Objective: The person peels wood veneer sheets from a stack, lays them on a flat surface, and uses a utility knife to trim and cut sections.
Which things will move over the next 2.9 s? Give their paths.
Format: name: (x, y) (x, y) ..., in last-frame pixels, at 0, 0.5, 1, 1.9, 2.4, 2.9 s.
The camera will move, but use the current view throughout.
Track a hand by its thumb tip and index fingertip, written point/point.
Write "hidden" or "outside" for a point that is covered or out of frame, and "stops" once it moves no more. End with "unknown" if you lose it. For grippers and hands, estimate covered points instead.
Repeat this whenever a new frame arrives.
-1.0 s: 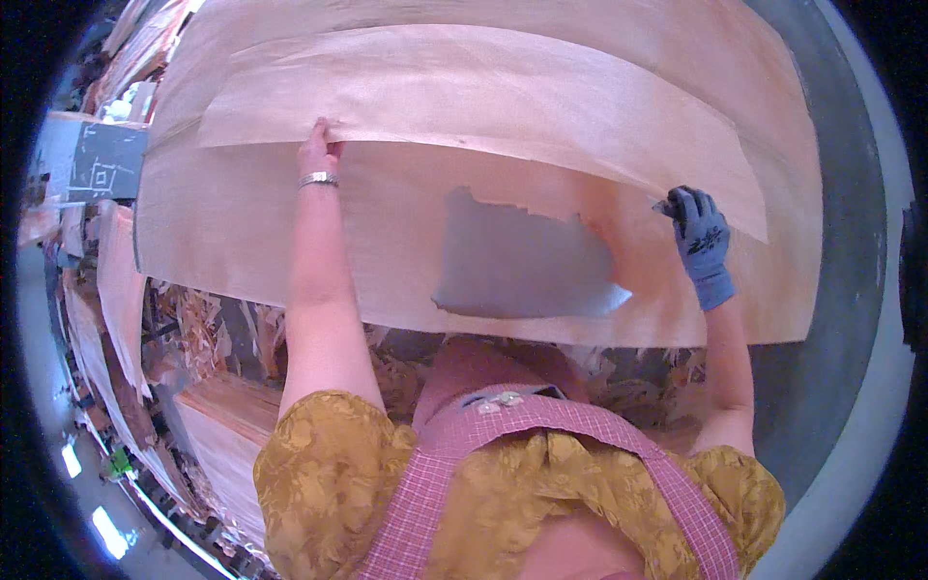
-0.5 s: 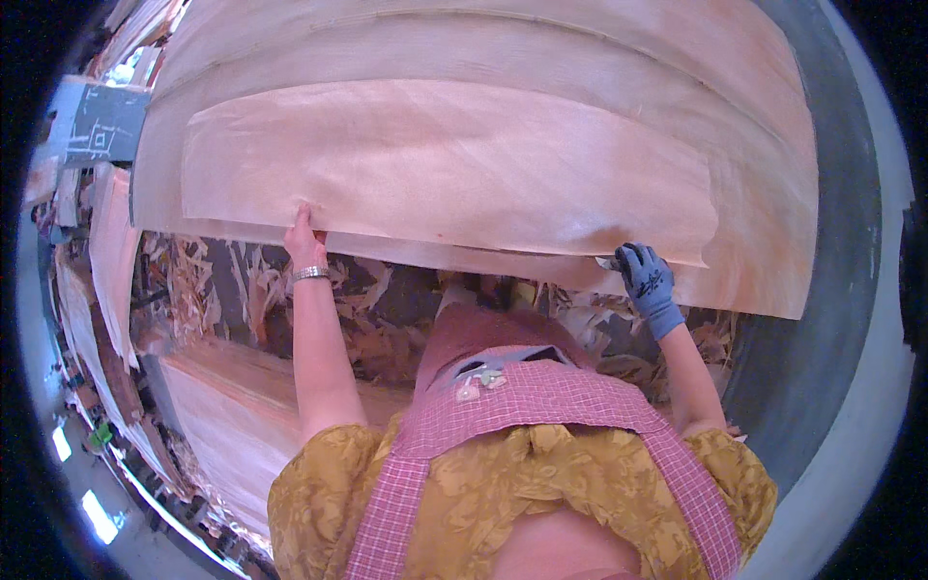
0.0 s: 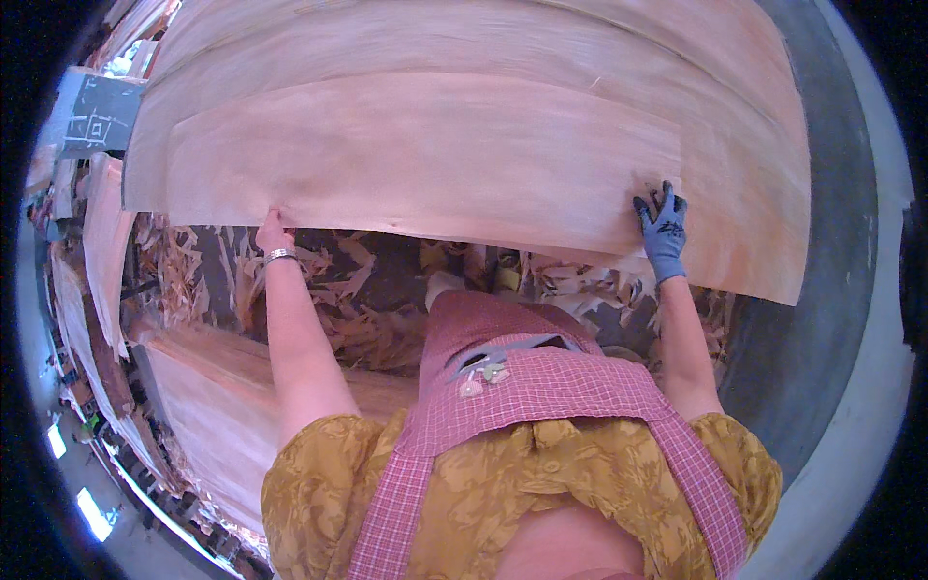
small utility knife: (655, 200) (636, 198) (497, 179) (430, 220) (504, 240) (586, 249)
left hand: (273, 203)/(273, 208) (257, 216)/(245, 226) (363, 165)/(339, 144) (372, 162)/(334, 149) (368, 166)/(330, 152) (364, 168)/(328, 151)
right hand: (637, 202)/(666, 181) (618, 200)/(646, 180) (505, 192)/(504, 180) (452, 237)/(447, 220) (525, 251)/(517, 236) (594, 271)/(589, 247)

